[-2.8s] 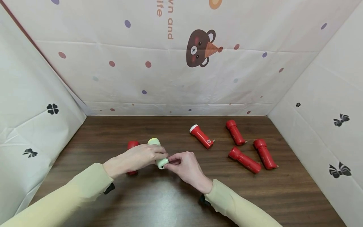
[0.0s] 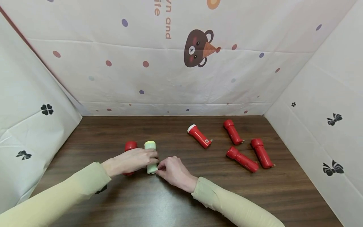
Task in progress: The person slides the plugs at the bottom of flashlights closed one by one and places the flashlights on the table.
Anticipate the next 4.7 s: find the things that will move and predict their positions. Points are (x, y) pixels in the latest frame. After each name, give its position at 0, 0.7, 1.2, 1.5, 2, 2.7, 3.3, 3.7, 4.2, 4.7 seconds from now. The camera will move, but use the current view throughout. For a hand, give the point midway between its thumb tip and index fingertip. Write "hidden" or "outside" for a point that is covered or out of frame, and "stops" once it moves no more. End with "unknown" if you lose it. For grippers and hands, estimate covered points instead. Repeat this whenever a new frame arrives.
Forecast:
left hand: (153, 165) (154, 165) (155, 165) (158, 164) (167, 159) (179, 153) (187, 149) (190, 148) (194, 147) (199, 145)
right hand: (156, 173) (158, 170) (169, 159) (177, 153) (189, 145) (197, 136) (198, 136) (199, 136) (200, 133) (201, 132)

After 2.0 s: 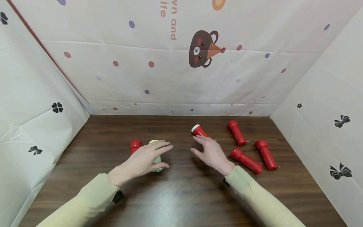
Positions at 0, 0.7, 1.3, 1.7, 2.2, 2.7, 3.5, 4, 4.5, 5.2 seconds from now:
red flashlight with white rim: (202, 136) (202, 136) (202, 135) (202, 135) (202, 135) (203, 133) (213, 131) (220, 132) (221, 135) (207, 140)
left hand: (171, 158) (182, 151) (191, 149) (194, 147) (198, 146) (202, 145) (213, 146) (224, 150) (224, 154) (209, 159)
right hand: (193, 144) (201, 136) (202, 136) (203, 136) (203, 133) (205, 132) (215, 129) (223, 131) (224, 134) (211, 140)

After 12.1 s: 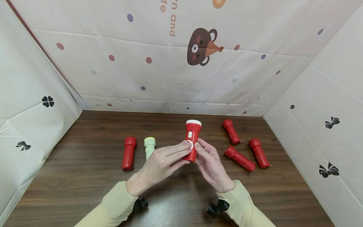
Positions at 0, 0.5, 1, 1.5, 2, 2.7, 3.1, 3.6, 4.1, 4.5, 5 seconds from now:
red flashlight with white rim: (192, 141) (192, 141) (191, 141) (190, 141) (191, 142) (189, 146) (186, 148) (183, 148) (181, 147) (180, 146) (177, 146)
left hand: (191, 158) (191, 157) (191, 158) (192, 158) (191, 160) (185, 148) (183, 137) (181, 136) (178, 135) (176, 134) (174, 136)
right hand: (193, 142) (193, 142) (192, 141) (192, 143) (192, 143) (190, 146) (187, 148) (184, 148) (181, 147) (179, 147) (177, 147)

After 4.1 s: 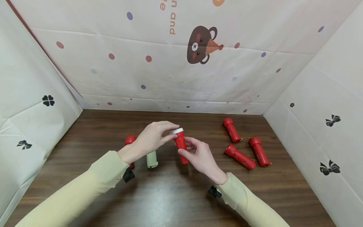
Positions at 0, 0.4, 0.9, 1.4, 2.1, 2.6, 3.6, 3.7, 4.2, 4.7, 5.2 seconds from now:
red flashlight with white rim: (181, 146) (180, 144) (177, 145) (175, 146) (171, 148) stops
left hand: (179, 133) (177, 133) (175, 135) (172, 138) (168, 140) (166, 140) (168, 140) (168, 140) (167, 140) (168, 139) (170, 136)
right hand: (181, 146) (180, 145) (177, 146) (175, 147) (170, 149) (168, 152) (169, 153) (169, 153) (169, 153) (169, 151) (175, 147)

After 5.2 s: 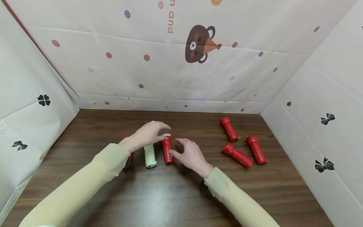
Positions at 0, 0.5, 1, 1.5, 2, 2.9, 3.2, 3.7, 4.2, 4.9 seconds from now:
left hand: (169, 135) (172, 134) (176, 143) (185, 151) (194, 156) (209, 159) (212, 161) (218, 162) (225, 163) (233, 162)
right hand: (174, 146) (184, 148) (199, 152) (215, 152) (226, 153) (235, 154) (236, 154) (238, 155) (238, 151) (239, 147)

